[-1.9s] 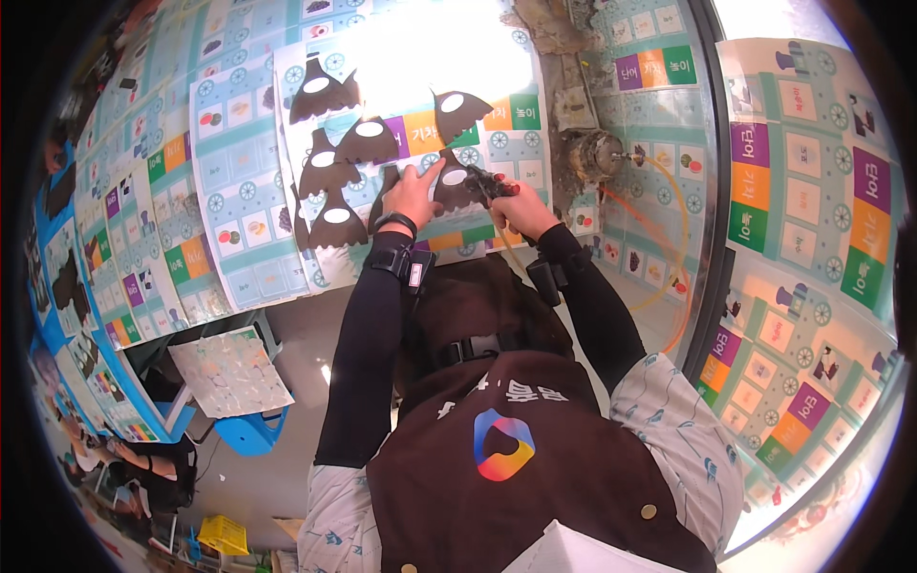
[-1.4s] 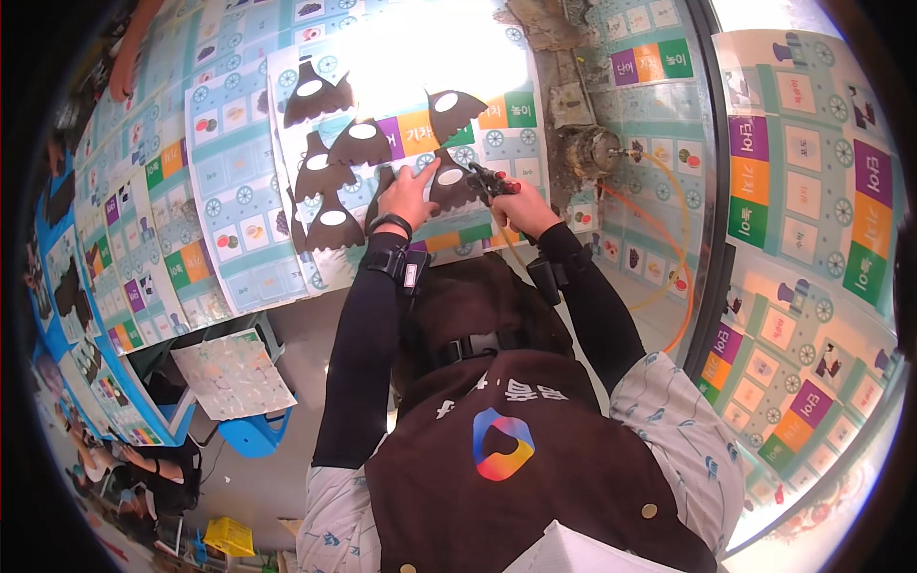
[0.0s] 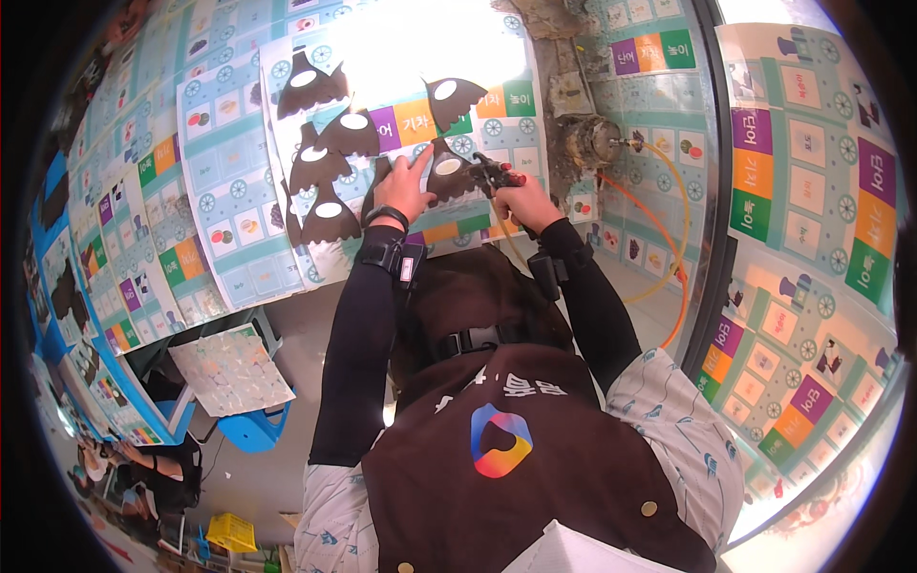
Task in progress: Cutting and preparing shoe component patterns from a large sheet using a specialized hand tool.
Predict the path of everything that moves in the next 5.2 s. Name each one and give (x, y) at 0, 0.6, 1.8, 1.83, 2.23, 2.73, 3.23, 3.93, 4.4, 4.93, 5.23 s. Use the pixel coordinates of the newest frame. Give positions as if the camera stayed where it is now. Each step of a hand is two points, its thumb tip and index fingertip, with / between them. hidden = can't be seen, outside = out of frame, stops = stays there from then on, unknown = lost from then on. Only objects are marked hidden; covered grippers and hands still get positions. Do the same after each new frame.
black and red spray gun with hoses: (494, 175) (494, 186) (419, 195) (420, 195) (428, 194) (439, 192) (420, 200) (418, 189) (437, 192) (418, 194) (408, 203)
dark shoe piece with oval hole: (380, 179) (384, 185) (389, 201) (390, 202) (388, 203) (385, 205) (380, 210) (371, 214) (364, 222) (310, 240) (310, 240)
left hand: (430, 197)/(433, 148) (408, 203)/(418, 174) (378, 214)/(369, 211) (378, 214)/(369, 212) (378, 215)/(369, 212) (379, 214)/(370, 210) (380, 213)/(370, 210) (380, 213)/(371, 210) (380, 215)/(370, 207) (345, 224)/(323, 198) (337, 249)/(309, 244)
right hand: (500, 196)/(501, 199) (495, 209)/(493, 210) (430, 212)/(429, 212) (430, 213)/(430, 213) (434, 212)/(436, 212) (445, 210)/(446, 212) (426, 218)/(430, 220) (429, 206)/(433, 211) (444, 209)/(446, 213) (423, 219)/(415, 212) (412, 226)/(406, 218)

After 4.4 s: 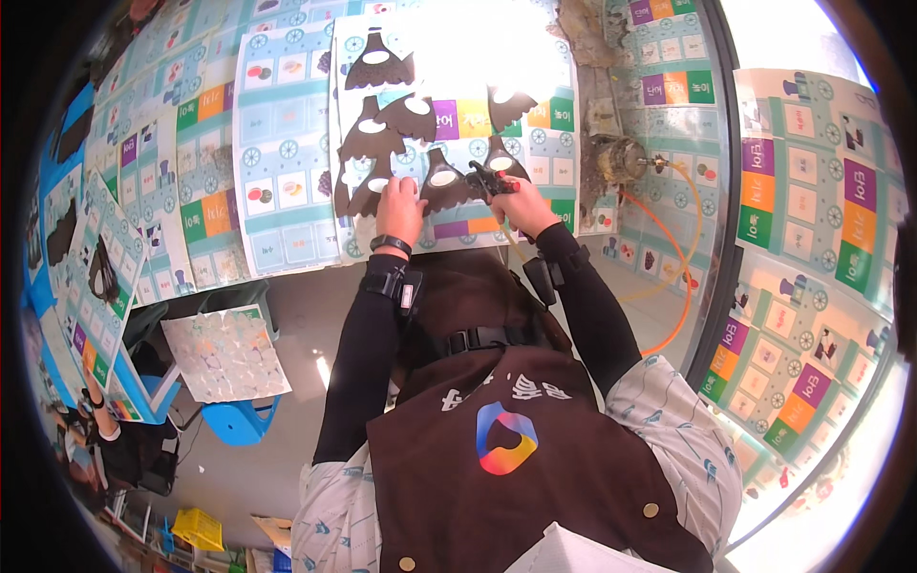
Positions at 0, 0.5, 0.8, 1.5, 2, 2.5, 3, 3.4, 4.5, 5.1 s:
black and red spray gun with hoses: (490, 183) (477, 180) (467, 187) (415, 182) (413, 190) (416, 182) (416, 188) (417, 190) (408, 182) (413, 194)
dark shoe piece with oval hole: (371, 193) (362, 202) (372, 213) (385, 198) stops
left hand: (423, 203)/(415, 193) (388, 206)/(372, 176) (375, 230)/(349, 219) (377, 217)/(356, 216) (380, 216)/(359, 215) unknown
right hand: (495, 200)/(495, 205) (480, 203)/(470, 197) (469, 208)/(461, 201) (421, 200)/(415, 197) (418, 203)/(421, 204) (427, 200)/(429, 200) (427, 204)/(430, 205) (427, 207)/(432, 209) (417, 196)/(420, 199) (422, 206)/(425, 208)

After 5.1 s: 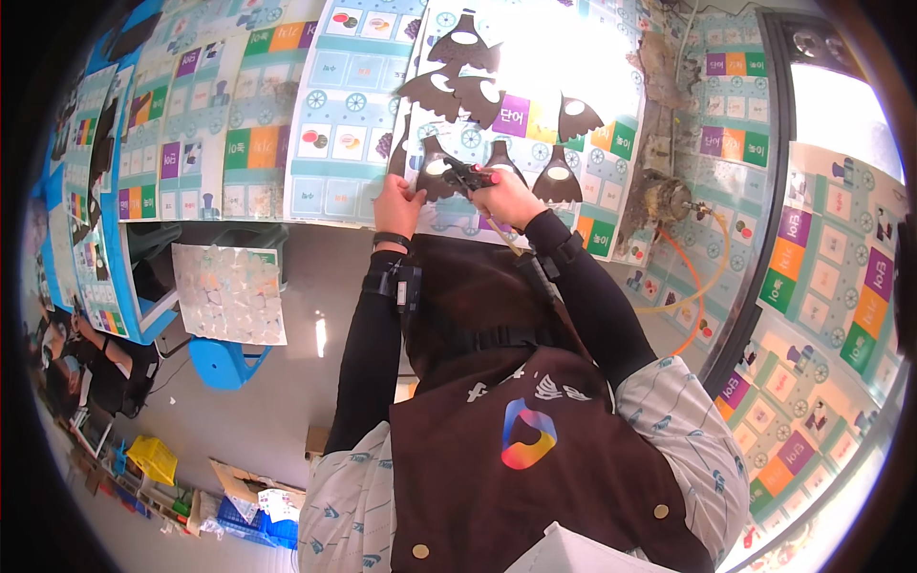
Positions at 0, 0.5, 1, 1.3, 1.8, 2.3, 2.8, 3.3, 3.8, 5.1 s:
black and red spray gun with hoses: (470, 178) (587, 188) (582, 170) (557, 131) (546, 116) (546, 122) (553, 122) (543, 125) (555, 125) (566, 134)
dark shoe piece with oval hole: (480, 99) (480, 99) (501, 110) (512, 116) (513, 113) (516, 110) (521, 108) (518, 104) (524, 104) (510, 76)
dark shoe piece with oval hole: (431, 92) (431, 92) (431, 92) (431, 92) (431, 92) (431, 92) (431, 92) (431, 92) (431, 92) (441, 109)
left hand: (425, 192)/(405, 188) (418, 153)/(403, 142) (473, 112)/(456, 112) (483, 128)/(464, 129) (483, 134)/(467, 135) (481, 140)/(467, 137) (482, 139)/(467, 137) (482, 139)/(467, 136) (481, 140)/(467, 137) (425, 119)/(415, 114)
right hand: (476, 192)/(478, 195) (583, 208)/(572, 196) (580, 190)/(568, 180) (558, 150)/(548, 147) (545, 129)/(540, 136) (546, 133)/(542, 139) (553, 138)/(550, 146) (544, 142)/(541, 153) (554, 141)/(552, 150) (559, 152)/(551, 140)

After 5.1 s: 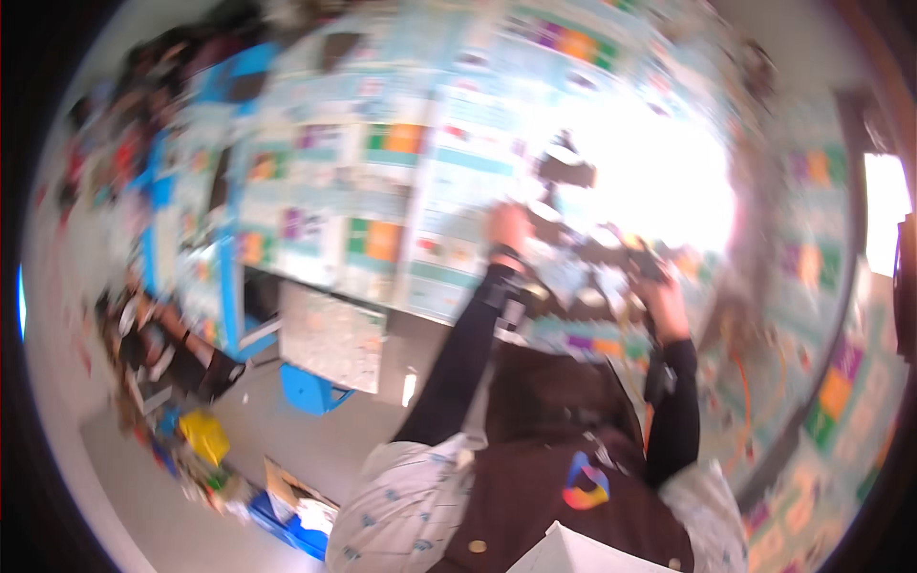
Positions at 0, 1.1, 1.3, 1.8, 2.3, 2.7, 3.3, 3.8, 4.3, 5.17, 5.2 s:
black and red spray gun with hoses: (648, 266) (590, 225) (572, 222) (564, 225) (575, 225) (581, 223) (566, 227) (578, 217) (575, 211) (700, 267) (710, 275)
left hand: (527, 229)/(519, 223) (530, 238)/(516, 243) (527, 240)/(514, 242) (529, 241)/(514, 243) (527, 241)/(514, 241) (527, 241)/(513, 242) (527, 241)/(513, 241) (527, 241)/(512, 242) (526, 241)/(512, 242) (510, 229)/(495, 226) (525, 228)/(510, 225)
right hand: (638, 284)/(634, 272) (586, 249)/(579, 248) (572, 243)/(566, 241) (569, 241)/(569, 253) (578, 244)/(578, 253) (581, 251)/(582, 255) (572, 252)/(572, 262) (580, 241)/(580, 251) (573, 239)/(575, 246) (694, 288)/(685, 275) (701, 296)/(693, 282)

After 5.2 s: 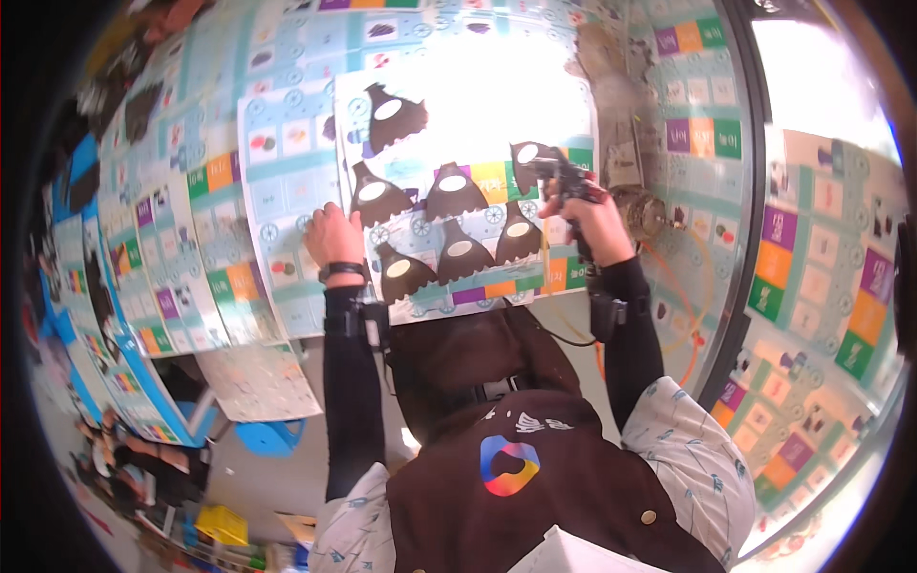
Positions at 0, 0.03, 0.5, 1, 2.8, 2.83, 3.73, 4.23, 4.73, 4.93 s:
black and red spray gun with hoses: (570, 182) (585, 186) (618, 242) (569, 178) (561, 167) (559, 167) (560, 156) (551, 163) (621, 169) (622, 162)
left hand: (356, 213)/(341, 217) (369, 206)/(354, 210) (517, 168)/(489, 162) (494, 179)/(483, 175) (493, 186)/(485, 181) (493, 186)/(485, 181) (493, 185)/(487, 179) (496, 183)/(488, 177) (497, 136)/(486, 123) (483, 127)/(473, 116)
right hand: (570, 207)/(556, 195) (581, 212)/(568, 200) (615, 261)/(606, 245) (567, 198)/(557, 193) (566, 187)/(563, 190) (565, 187)/(561, 189) (561, 174)/(560, 178) (557, 178)/(553, 181) (620, 189)/(605, 174) (618, 183)/(604, 167)

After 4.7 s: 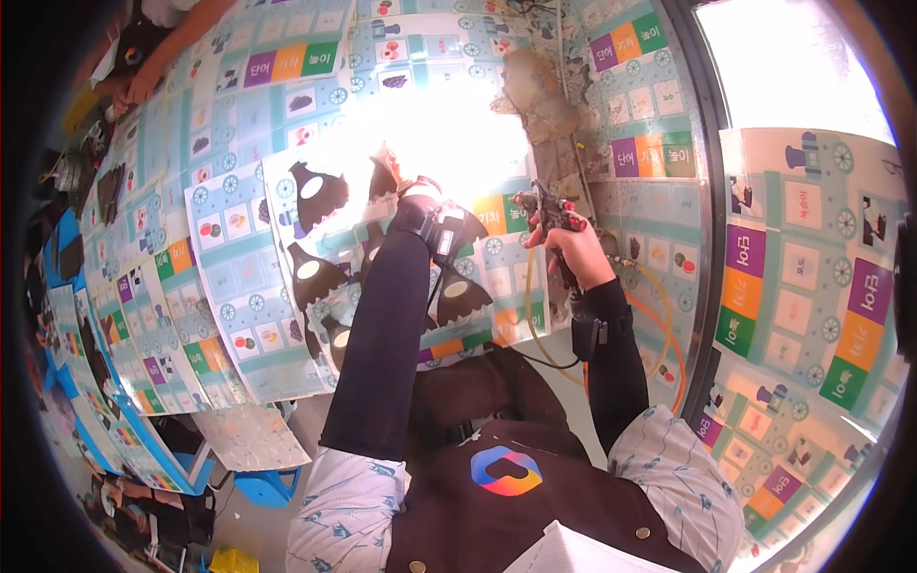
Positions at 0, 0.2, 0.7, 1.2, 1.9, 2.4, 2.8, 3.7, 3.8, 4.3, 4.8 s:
black and red spray gun with hoses: (553, 213) (553, 207) (484, 152) (479, 152) (488, 149) (474, 154) (494, 147) (475, 153) (437, 153) (390, 141) (376, 154)
dark shoe piece with oval hole: (384, 175) (382, 175) (427, 176) (431, 173) (436, 172) (432, 174) (440, 171) hidden hidden hidden hidden
left hand: (432, 190)/(420, 179) (417, 183)/(406, 173) (413, 181)/(403, 170) (418, 175)/(408, 164) (412, 177)/(402, 166) (409, 176)/(399, 165) (408, 178)/(399, 167) (362, 176)/(349, 172) (348, 193)/(332, 192) (353, 199)/(337, 194) (355, 201)/(340, 194)
right hand: (552, 237)/(537, 221) (550, 230)/(535, 215) (485, 170)/(481, 177) (483, 168)/(486, 183) (492, 164)/(492, 175) (481, 170)/(482, 183) (493, 161)/(493, 168) (480, 176)/(465, 169) (447, 175)/(435, 172) (392, 157)/(394, 165) (387, 169)/(388, 175)

